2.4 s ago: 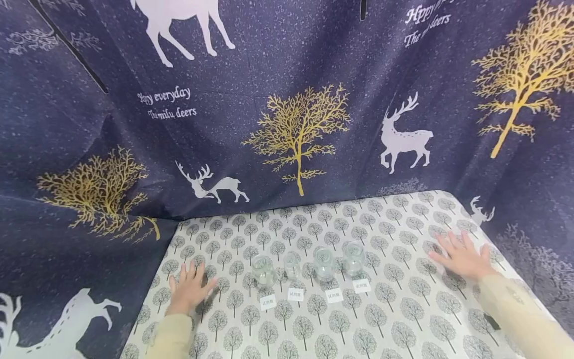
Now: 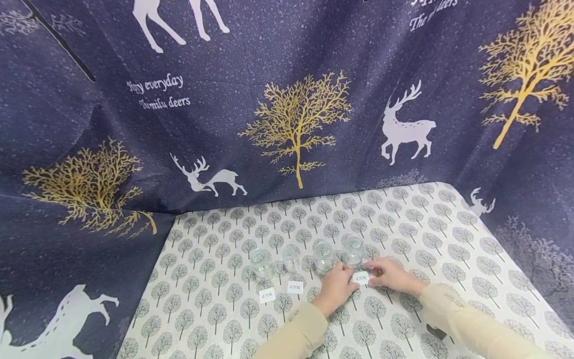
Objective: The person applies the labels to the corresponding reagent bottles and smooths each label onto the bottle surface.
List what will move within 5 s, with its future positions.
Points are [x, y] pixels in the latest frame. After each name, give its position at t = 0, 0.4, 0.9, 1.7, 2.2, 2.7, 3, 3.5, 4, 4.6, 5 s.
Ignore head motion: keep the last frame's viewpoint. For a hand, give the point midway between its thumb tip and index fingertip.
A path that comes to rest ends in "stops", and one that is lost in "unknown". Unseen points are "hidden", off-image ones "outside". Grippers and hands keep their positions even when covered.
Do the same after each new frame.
small printed label sticker: [361, 277] [362, 279] [362, 279] [363, 275] [364, 275] [363, 276] [363, 277] [365, 278] [365, 280] [367, 285] [368, 287]
white label backing paper: [361, 277] [362, 279] [362, 279] [363, 275] [364, 275] [363, 276] [363, 277] [365, 278] [365, 280] [367, 285] [368, 287]

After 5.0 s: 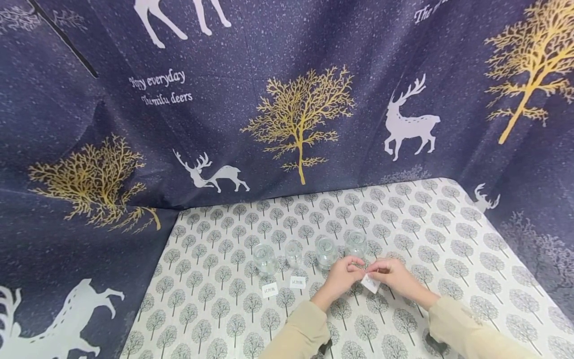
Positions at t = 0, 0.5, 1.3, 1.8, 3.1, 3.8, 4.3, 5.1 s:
small printed label sticker: [370, 283] [371, 284] [374, 270] [382, 268] [368, 271] [364, 265] [362, 261] [359, 259]
left hand: [365, 270] [366, 275] [368, 270] [365, 273] [365, 275] [359, 265] [356, 262] [353, 259]
right hand: [366, 277] [369, 279] [378, 269] [382, 265] [369, 271] [369, 266] [367, 262] [365, 260]

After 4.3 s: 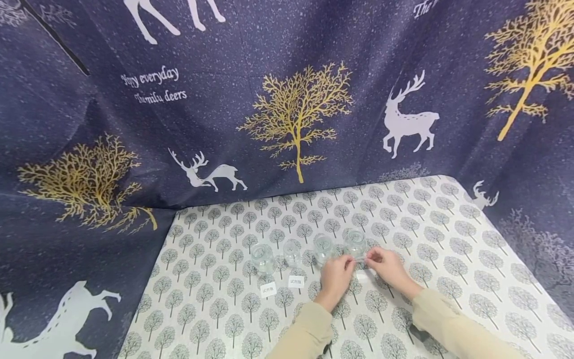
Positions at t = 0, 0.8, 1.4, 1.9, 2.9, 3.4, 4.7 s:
clear glass reagent bottle: [355, 245] [355, 245] [356, 245] [358, 246] [364, 248] stops
left hand: [355, 261] [352, 258] [348, 253] [353, 249] [360, 249] stops
right hand: [366, 262] [364, 259] [365, 251] [362, 246] [370, 248] stops

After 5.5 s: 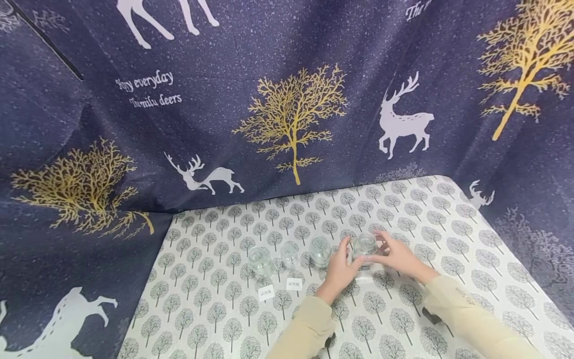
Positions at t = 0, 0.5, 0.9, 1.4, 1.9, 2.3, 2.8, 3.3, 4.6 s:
left hand: [356, 246] [339, 264] [326, 271] [327, 278] [327, 286] [327, 287] [327, 288] [329, 280] [326, 274]
right hand: [369, 244] [363, 234] [338, 263] [334, 279] [335, 284] [336, 285] [337, 285] [339, 281] [333, 270]

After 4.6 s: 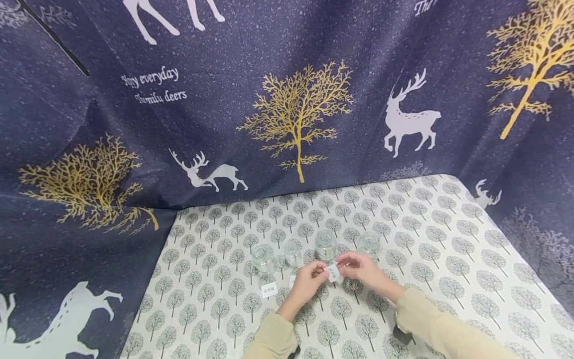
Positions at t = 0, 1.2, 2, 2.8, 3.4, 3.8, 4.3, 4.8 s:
small printed label sticker: [333, 272] [336, 274] [338, 282] [339, 285] [340, 281] [339, 271] [342, 270] [336, 266]
white label backing paper: [333, 272] [336, 274] [338, 282] [339, 285] [340, 281] [338, 273] [335, 274] [334, 275]
right hand: [337, 268] [335, 272] [335, 278] [334, 279] [337, 278] [342, 270] stops

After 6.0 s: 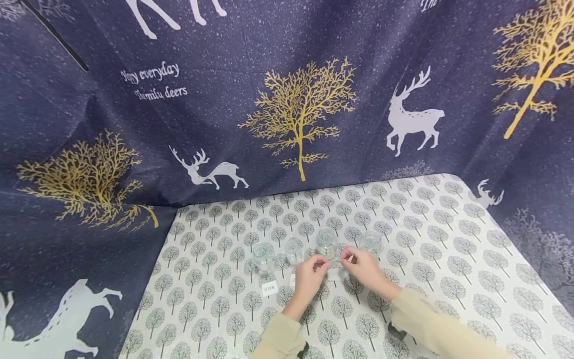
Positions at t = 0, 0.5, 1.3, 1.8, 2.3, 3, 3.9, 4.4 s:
left hand: [329, 264] [324, 255] [319, 251] [322, 241] stops
right hand: [340, 264] [336, 256] [337, 250] [332, 243] stops

